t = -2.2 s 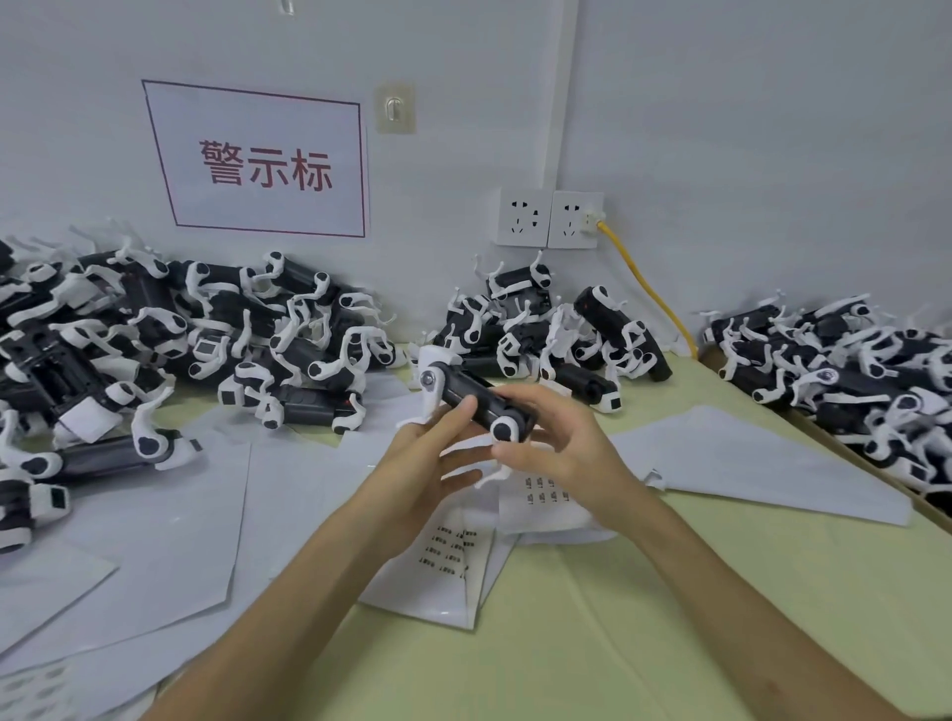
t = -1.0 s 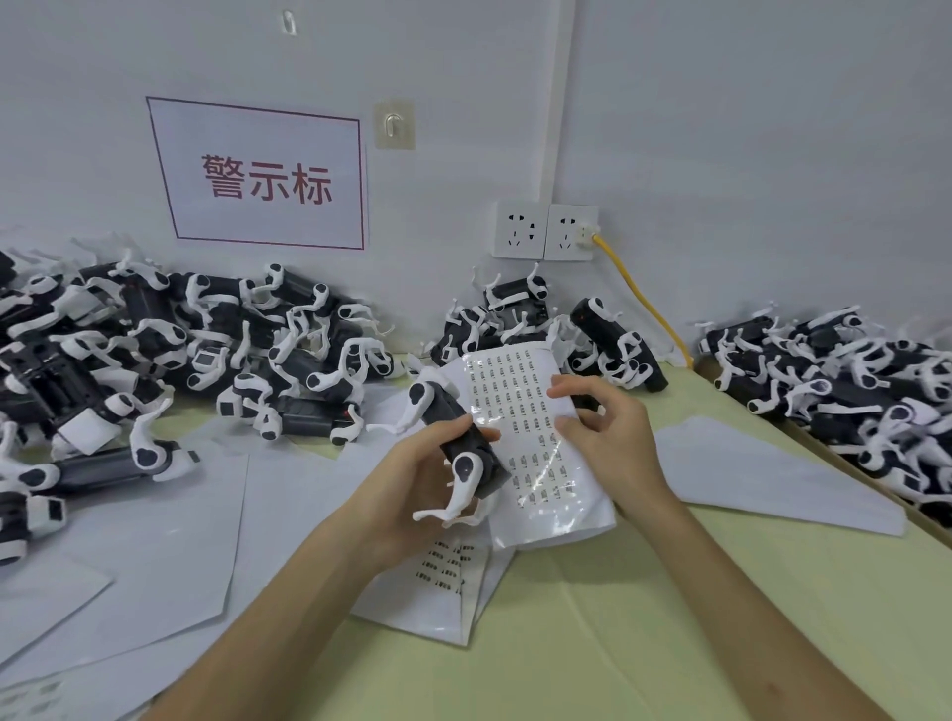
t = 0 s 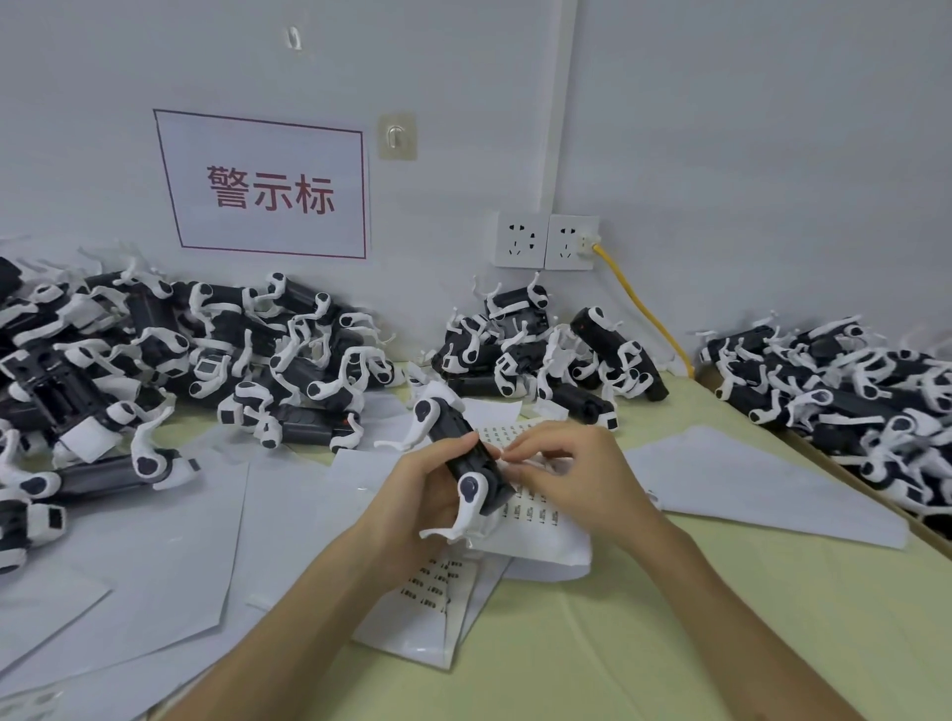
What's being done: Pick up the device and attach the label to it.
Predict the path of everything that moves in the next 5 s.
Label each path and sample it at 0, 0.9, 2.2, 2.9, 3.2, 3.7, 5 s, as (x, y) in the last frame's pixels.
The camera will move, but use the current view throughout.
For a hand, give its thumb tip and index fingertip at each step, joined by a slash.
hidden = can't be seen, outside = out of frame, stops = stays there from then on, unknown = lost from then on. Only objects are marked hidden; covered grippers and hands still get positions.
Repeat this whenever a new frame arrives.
black and white robot dog device: (460, 453) (473, 468) (461, 457) (455, 458) (459, 458) (452, 457) (433, 432)
left hand: (482, 439)/(505, 458) (506, 466)/(508, 472) (479, 448)/(500, 462) (463, 439)/(494, 456) (466, 437)/(498, 451) (466, 438)/(486, 454) (440, 411)/(476, 408)
right hand: (501, 469)/(503, 458) (503, 480)/(509, 475) (506, 477)/(508, 463) (505, 478)/(503, 462) (506, 478)/(512, 468) (507, 475)/(505, 477) (516, 447)/(500, 411)

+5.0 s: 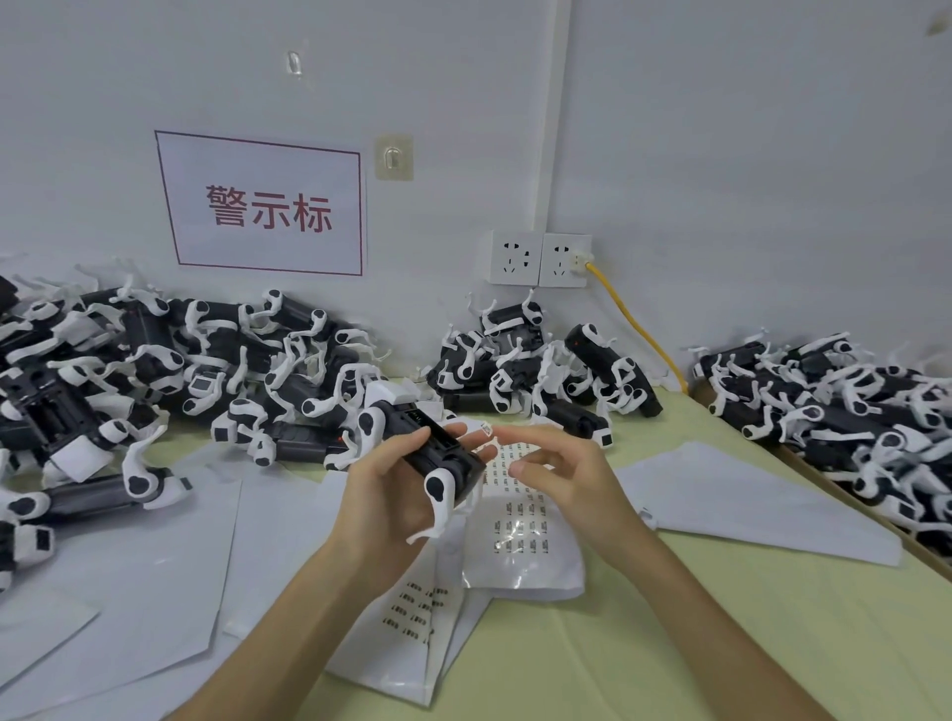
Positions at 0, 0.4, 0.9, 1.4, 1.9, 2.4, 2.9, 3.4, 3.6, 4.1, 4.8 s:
black and white robot dog device: (427, 450) (466, 471) (475, 485) (466, 465) (447, 448) (495, 401) (504, 490) (488, 477) (483, 477) (481, 482) (477, 484)
left hand: (434, 430)/(470, 426) (485, 471)/(503, 459) (498, 492)/(509, 471) (492, 460)/(491, 460) (457, 431)/(479, 423) (438, 405)/(485, 440) (480, 440)/(508, 469) (497, 477)/(504, 462) (498, 487)/(489, 461) (505, 500)/(483, 469) (513, 499)/(475, 475)
right hand: (510, 465)/(494, 429) (515, 453)/(514, 454) (510, 457)/(520, 461) (516, 442)/(525, 447) (471, 498)/(494, 411) (538, 431)/(564, 380) (539, 442)/(530, 396) (582, 420)/(573, 420) (537, 454)/(530, 459) (495, 465)/(497, 467) (493, 467)/(495, 471)

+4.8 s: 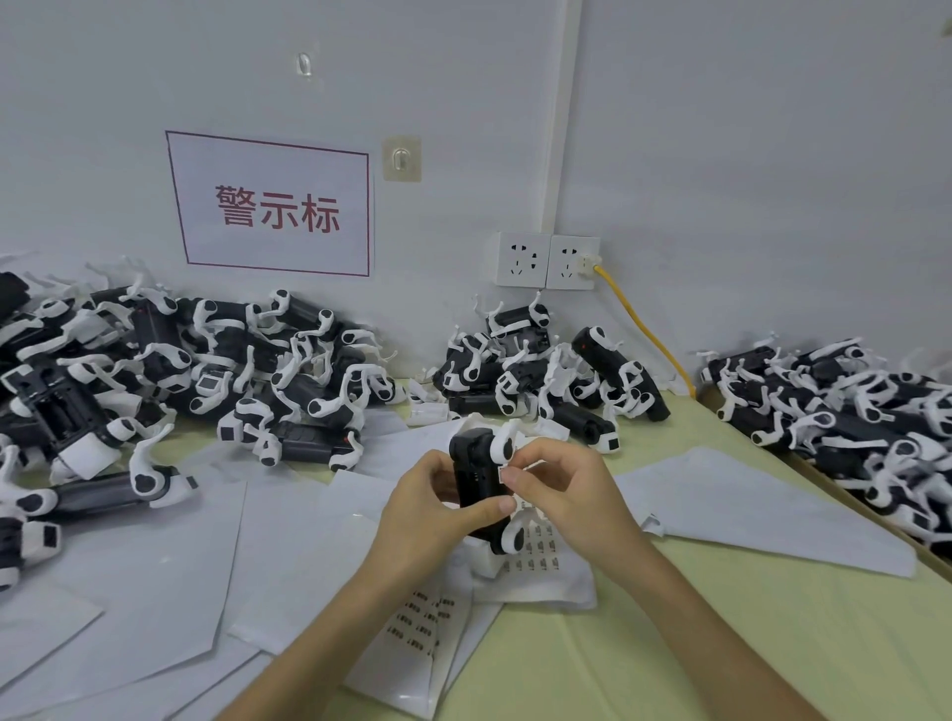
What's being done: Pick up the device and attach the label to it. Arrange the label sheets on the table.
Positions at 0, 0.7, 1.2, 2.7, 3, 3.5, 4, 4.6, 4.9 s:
black and white robot dog device: (483, 488) (482, 486) (488, 482) (497, 506) (486, 529) (694, 341) outside hidden hidden
white label sheet: (537, 543) (537, 543) (537, 543) (537, 543) (537, 543) (537, 543) (536, 511) (517, 508) (508, 517)
left hand: (520, 503)/(481, 478) (518, 504)/(474, 479) (516, 501)/(481, 475) (524, 527)/(510, 522) (509, 506)/(509, 521) (444, 454)/(441, 481) (492, 526)/(471, 540) (487, 509)/(478, 481) (482, 507)/(476, 477)
right hand: (499, 470)/(502, 475) (499, 471)/(506, 479) (498, 469)/(525, 492) (573, 422)/(559, 447) (517, 468)/(490, 459) (734, 378)/(695, 386) (608, 428)/(593, 432) (503, 513)/(498, 491) (499, 511)/(504, 495)

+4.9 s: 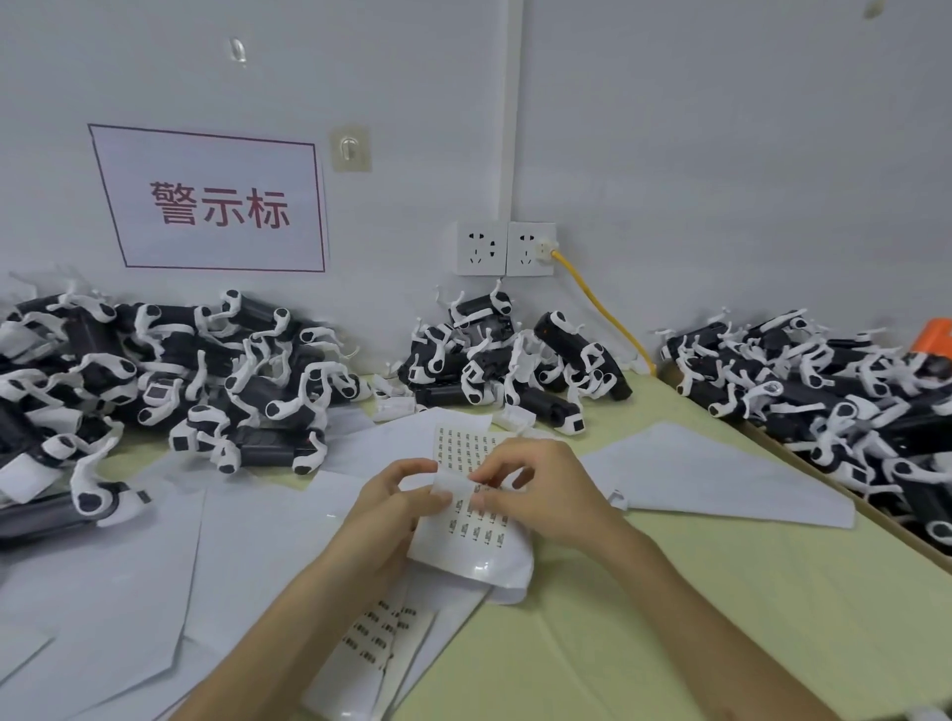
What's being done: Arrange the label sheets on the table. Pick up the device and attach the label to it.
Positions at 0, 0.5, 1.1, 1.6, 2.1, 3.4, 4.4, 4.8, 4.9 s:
white label sheet: (473, 504) (466, 494) (471, 511) (470, 514) (470, 516) (461, 524) stops
black and white robot dog device: hidden hidden hidden hidden hidden (480, 417) (468, 422) (462, 437) (476, 451)
left hand: (449, 497)/(442, 468) (436, 482)/(429, 466) (460, 468)/(467, 467) (457, 483)/(462, 489) (456, 485)/(460, 490) (463, 465)/(482, 472) (393, 413)/(369, 380) (454, 458)/(442, 415) (442, 433)/(460, 431)
right hand: (466, 500)/(470, 483) (474, 490)/(469, 489) (501, 477)/(472, 458) (489, 475)/(466, 479) (467, 492)/(468, 488) (510, 411)/(479, 419) (503, 448)/(526, 368) (509, 431)/(525, 370) (518, 432)/(528, 370)

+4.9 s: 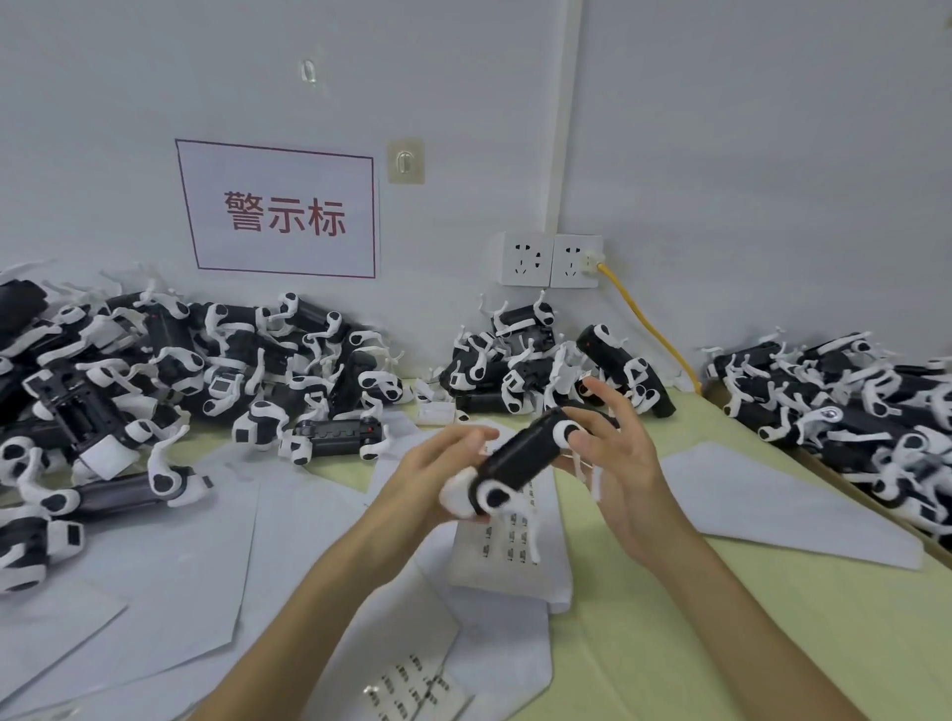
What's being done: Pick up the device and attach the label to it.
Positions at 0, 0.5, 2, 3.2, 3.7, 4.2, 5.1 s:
black and white robot dog device: (521, 459) (498, 480) (503, 497) (507, 502) (508, 509) (514, 515) (521, 517)
left hand: (491, 440)/(506, 439) (506, 478)/(498, 432) (524, 507)/(492, 463) (519, 504)/(506, 453) (522, 521)/(513, 452) (527, 515)/(519, 464) (536, 497)/(541, 472)
right hand: (563, 444)/(574, 382) (599, 427)/(590, 417) (520, 470)/(519, 481) (514, 472)/(519, 474) (512, 486)/(512, 482) (508, 484)/(510, 476) (521, 475)/(518, 482)

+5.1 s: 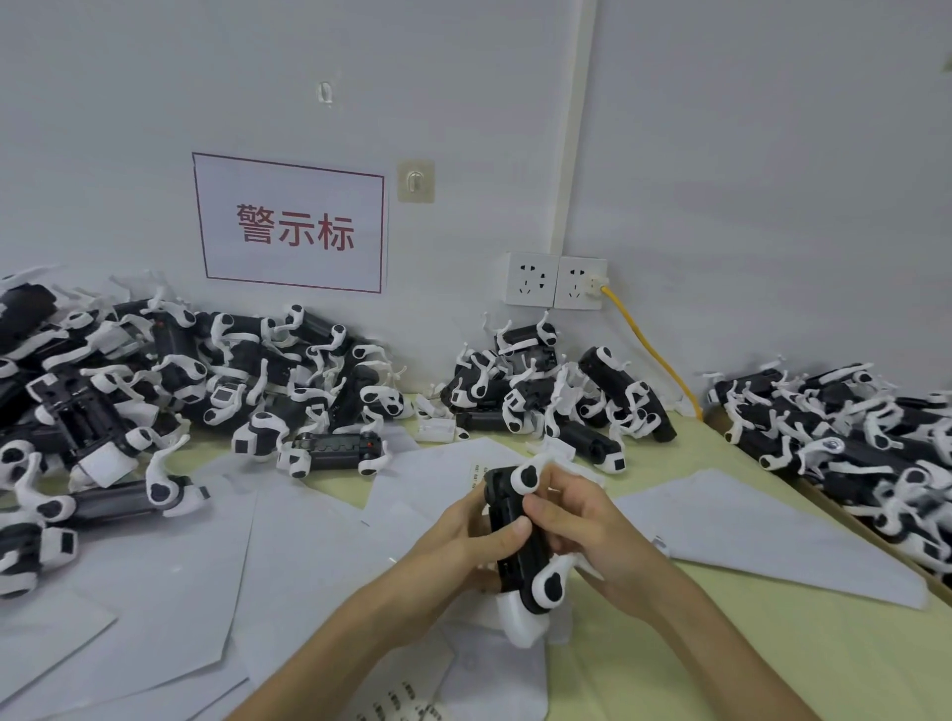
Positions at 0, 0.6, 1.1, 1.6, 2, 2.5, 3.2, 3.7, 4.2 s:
black and white robot dog device: (519, 541) (518, 533) (489, 514) (506, 506) (543, 503) (854, 364) hidden hidden hidden
black and white robot dog device: (335, 452) (335, 452) (335, 452) (335, 452) (335, 452) (335, 452) (335, 452) (309, 448) (411, 418)
left hand: (535, 521)/(540, 495) (525, 515)/(538, 494) (495, 476)/(536, 481) (436, 454)/(471, 480) (443, 464)/(470, 483) (442, 466)/(474, 484) (448, 473)/(470, 478) (427, 486)/(439, 486) (432, 463)/(448, 463)
right hand: (520, 498)/(517, 504) (530, 513)/(565, 512) (594, 485)/(590, 481) (547, 479)/(535, 499) (580, 480)/(566, 489) (717, 385)/(699, 376) (494, 438)/(503, 404) (355, 451)/(362, 458) (477, 384)/(472, 402)

